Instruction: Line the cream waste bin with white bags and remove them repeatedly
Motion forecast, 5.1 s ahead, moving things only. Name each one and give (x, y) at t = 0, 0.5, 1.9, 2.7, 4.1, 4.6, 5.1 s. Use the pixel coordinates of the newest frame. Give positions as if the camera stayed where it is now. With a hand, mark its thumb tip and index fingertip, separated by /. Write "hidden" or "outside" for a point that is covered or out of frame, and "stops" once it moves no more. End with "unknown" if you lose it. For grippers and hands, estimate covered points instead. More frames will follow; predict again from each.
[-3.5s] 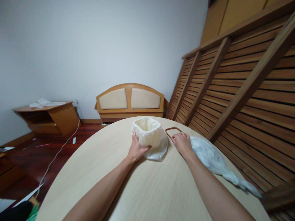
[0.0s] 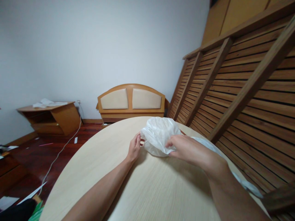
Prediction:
white plastic bag: (159, 135) (159, 135) (163, 135) (155, 138) (144, 146) (145, 126) (143, 128)
left hand: (140, 135)/(145, 133) (140, 136)/(144, 138) (141, 123)/(142, 121) (144, 135)/(137, 145) unknown
right hand: (169, 152)/(167, 150) (164, 140)/(161, 138) (187, 118)/(175, 113) (162, 141)/(156, 118) (163, 142)/(156, 140) (178, 114)/(179, 112) (161, 140)/(155, 125)

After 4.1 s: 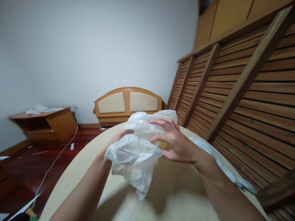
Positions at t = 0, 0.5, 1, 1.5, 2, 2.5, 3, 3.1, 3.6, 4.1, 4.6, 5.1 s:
white plastic bag: (140, 149) (140, 130) (138, 132) (146, 129) (158, 145) (150, 153) (145, 158) (145, 158) (147, 156) (147, 159) (145, 163) (145, 165)
right hand: (157, 144)/(150, 143) (170, 118)/(171, 116) (155, 143)/(150, 129) (170, 117)/(170, 117) (172, 134)/(168, 132) (171, 136)/(172, 139) (170, 136)/(169, 138) (170, 134)/(171, 135) (172, 127)/(174, 128) (166, 127)/(168, 129) (158, 140)/(157, 140) (157, 137)/(154, 133)

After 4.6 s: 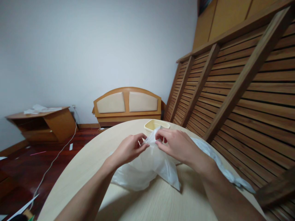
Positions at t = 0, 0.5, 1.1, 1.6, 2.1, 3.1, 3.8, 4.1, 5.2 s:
white plastic bag: (145, 164) (144, 166) (143, 167) (145, 168) (146, 168) (145, 171) (146, 155) (151, 137) (101, 154)
white plastic bag: (212, 157) (212, 157) (212, 157) (212, 157) (212, 157) (212, 157) (212, 157) (212, 157) (193, 162)
left hand: (149, 145)/(147, 143) (151, 142)/(152, 141) (151, 142)/(156, 143) (153, 143)/(157, 144) (154, 143)/(157, 145) (144, 189)/(151, 151) (144, 134)/(145, 122) (158, 149)/(142, 117) (131, 144)/(130, 132)
right hand: (158, 140)/(157, 141) (157, 138)/(154, 134) (162, 142)/(159, 143) (162, 145)/(159, 146) (161, 144)/(160, 147) (158, 164)/(155, 140) (146, 147)/(150, 117) (154, 131)/(160, 114) (181, 151)/(184, 151)

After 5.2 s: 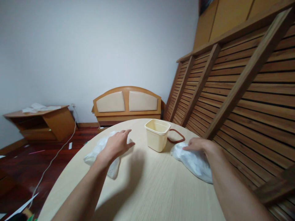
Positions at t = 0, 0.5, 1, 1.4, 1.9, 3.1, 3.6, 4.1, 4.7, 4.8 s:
white plastic bag: (104, 153) (111, 150) stops
white plastic bag: (195, 162) (155, 207) (137, 185) (132, 183) (130, 180) (138, 167) (140, 166) (141, 164) (145, 163) (146, 162)
left hand: (133, 144)/(132, 131) (168, 202)/(173, 177) (144, 160)/(147, 164) (141, 156)/(143, 158) (143, 158)/(147, 156) (155, 146)/(150, 146) (154, 146)/(154, 143) (146, 138)/(147, 135) (151, 132)/(149, 130) (154, 137)/(152, 130)
right hand: (183, 150)/(186, 151) (167, 156)/(167, 159) (164, 183)/(158, 173) (160, 182)/(153, 174) (155, 178)/(154, 174) (156, 154)/(158, 148) (157, 147)/(156, 144) (153, 151)/(157, 147) (157, 134)/(158, 129) (159, 131)/(158, 128)

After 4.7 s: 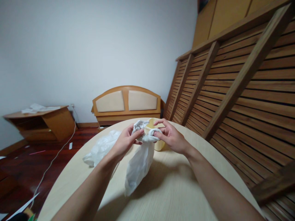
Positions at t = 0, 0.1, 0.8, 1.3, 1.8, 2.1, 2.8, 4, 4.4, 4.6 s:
white plastic bag: (140, 161) (141, 160) (144, 157) (147, 159) (148, 148) (150, 150) (150, 160) (162, 131) (163, 133) (161, 133)
left hand: (147, 130)/(145, 129) (149, 135)/(148, 128) (154, 138)/(149, 130) (153, 137)/(150, 127) (136, 127)/(137, 118) (145, 127)/(142, 119) (157, 156)/(153, 129) (155, 144)/(151, 130) (159, 157)/(156, 131) (160, 145)/(154, 129)
right hand: (153, 132)/(154, 128) (154, 129)/(154, 126) (154, 135)/(164, 104) (149, 132)/(152, 126) (162, 119)/(159, 116) (160, 124)/(158, 111) (154, 147)/(146, 127) (171, 116)/(168, 115) (172, 115)/(167, 113) (168, 117)/(168, 115)

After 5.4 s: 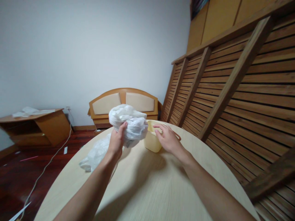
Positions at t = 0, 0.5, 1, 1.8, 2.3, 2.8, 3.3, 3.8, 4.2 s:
cream waste bin: (153, 137) (144, 148) (143, 156) (146, 157) stops
white plastic bag: (130, 125) (121, 124) (132, 131) (134, 131) (142, 133) (144, 126) (155, 167) (147, 184) (152, 197)
left hand: (128, 121)/(130, 121) (119, 118)/(121, 116) (137, 126)/(139, 126) (141, 132)/(139, 129) (147, 134)/(142, 131) (133, 127)/(130, 118) (134, 157)/(136, 141) (106, 216)/(114, 207) outside
right hand: (155, 130)/(151, 127) (145, 149)/(146, 150) (151, 143)/(145, 131) unknown

